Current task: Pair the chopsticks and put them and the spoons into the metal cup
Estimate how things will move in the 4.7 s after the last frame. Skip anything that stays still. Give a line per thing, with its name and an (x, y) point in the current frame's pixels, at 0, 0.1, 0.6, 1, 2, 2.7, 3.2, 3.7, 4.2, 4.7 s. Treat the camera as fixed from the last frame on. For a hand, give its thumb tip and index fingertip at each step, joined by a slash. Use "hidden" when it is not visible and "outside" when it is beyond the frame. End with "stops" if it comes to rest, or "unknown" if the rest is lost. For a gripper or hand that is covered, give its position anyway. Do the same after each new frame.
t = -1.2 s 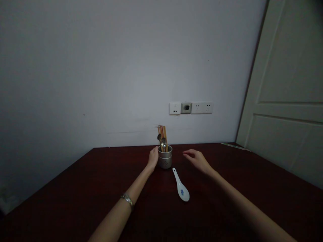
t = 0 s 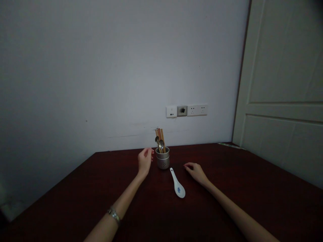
white ceramic soup spoon: (178, 185) (178, 185) (178, 185) (178, 185) (173, 158) (166, 156) (168, 149) (170, 147) (170, 152) (166, 138)
left hand: (152, 148)/(154, 152) (160, 154)/(161, 159) (172, 169)/(171, 173) (173, 167)/(172, 174) (169, 140)/(167, 147) (162, 140)/(162, 145) (158, 141)/(157, 148) (167, 158)/(166, 164) (172, 163)/(171, 171) (160, 159)/(163, 168)
right hand: (186, 166)/(183, 167) (186, 167)/(183, 167) (187, 167)/(183, 167) (186, 167)/(183, 167) (186, 168)/(183, 167) (171, 169)/(171, 172) (176, 156)/(175, 157) (175, 139)/(174, 141) (171, 141)/(170, 142) (167, 129)/(167, 130)

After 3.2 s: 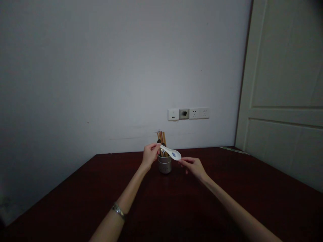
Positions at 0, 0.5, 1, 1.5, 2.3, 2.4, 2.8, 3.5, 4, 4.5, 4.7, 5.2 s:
white ceramic soup spoon: (172, 153) (173, 151) (173, 156) (169, 142) (167, 154) stops
left hand: (161, 144)/(160, 151) (170, 162)/(169, 168) (175, 167)/(174, 175) (163, 163)/(166, 172) (165, 166)/(167, 177) (165, 166)/(167, 177) (165, 166)/(167, 176) (164, 166)/(167, 176) (165, 166)/(167, 177) (164, 167)/(167, 177) (164, 167)/(167, 177) (153, 168)/(153, 174)
right hand: (179, 160)/(178, 161) (178, 143)/(177, 144) (174, 144)/(173, 146) (170, 132)/(170, 133) (168, 148)/(167, 149) (168, 149)/(167, 150) (169, 150)/(168, 152) (168, 152)/(168, 153) (168, 153)/(168, 153) (172, 153)/(171, 152) (179, 162)/(177, 161) (184, 177)/(181, 173)

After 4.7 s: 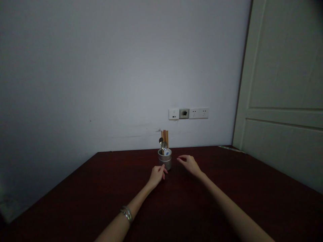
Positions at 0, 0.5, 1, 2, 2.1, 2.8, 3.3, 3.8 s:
left hand: (165, 164)/(167, 173) (154, 164)/(154, 170) (153, 170)/(152, 167) (153, 171)/(152, 166) (153, 171)/(152, 166) (153, 171)/(152, 167) (165, 162)/(155, 152) (172, 160)/(163, 152)
right hand: (179, 159)/(177, 158) (183, 173)/(181, 169) (185, 174)/(182, 170) stops

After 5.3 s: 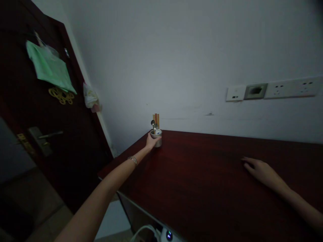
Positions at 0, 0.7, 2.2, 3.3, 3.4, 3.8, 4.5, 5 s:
left hand: (161, 138)/(154, 133) (159, 141)/(152, 137) (144, 131)/(143, 131) (153, 133)/(154, 132) (153, 132)/(154, 132) (152, 131)/(153, 134) (152, 130)/(151, 133) (146, 121)/(147, 123)
right hand: (244, 163)/(242, 160) (244, 164)/(241, 160) (221, 149)/(217, 144) (153, 147)/(158, 133) (154, 147)/(158, 135) stops

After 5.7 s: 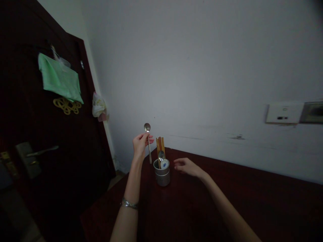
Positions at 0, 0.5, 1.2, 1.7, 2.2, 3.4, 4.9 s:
long thin metal spoon: (149, 143) (163, 145) (179, 156) (176, 165) stops
left hand: (149, 133)/(150, 135) (162, 134)/(163, 137) (152, 142)/(151, 144) (160, 150)/(160, 150) (161, 152)/(161, 152) (160, 159)/(162, 160) (160, 155)/(161, 158)
right hand: (174, 168)/(172, 163) (165, 158)/(164, 162) (182, 165)/(182, 170) (180, 173)/(180, 177) (181, 174)/(181, 177) (181, 174)/(184, 178) (182, 173)/(183, 177)

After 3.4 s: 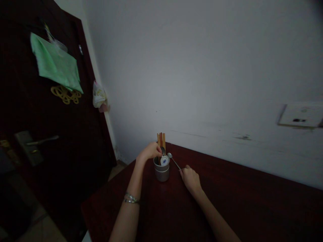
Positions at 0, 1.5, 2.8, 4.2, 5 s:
white ceramic soup spoon: (165, 161) (163, 158) (170, 142) hidden (184, 151)
left hand: (161, 155)/(162, 156) (161, 151)/(162, 154) (165, 134)/(165, 135) (159, 140)/(160, 143) (161, 148)/(162, 149)
right hand: (181, 170)/(183, 174) (182, 170)/(183, 173) (174, 154)/(172, 157) unknown

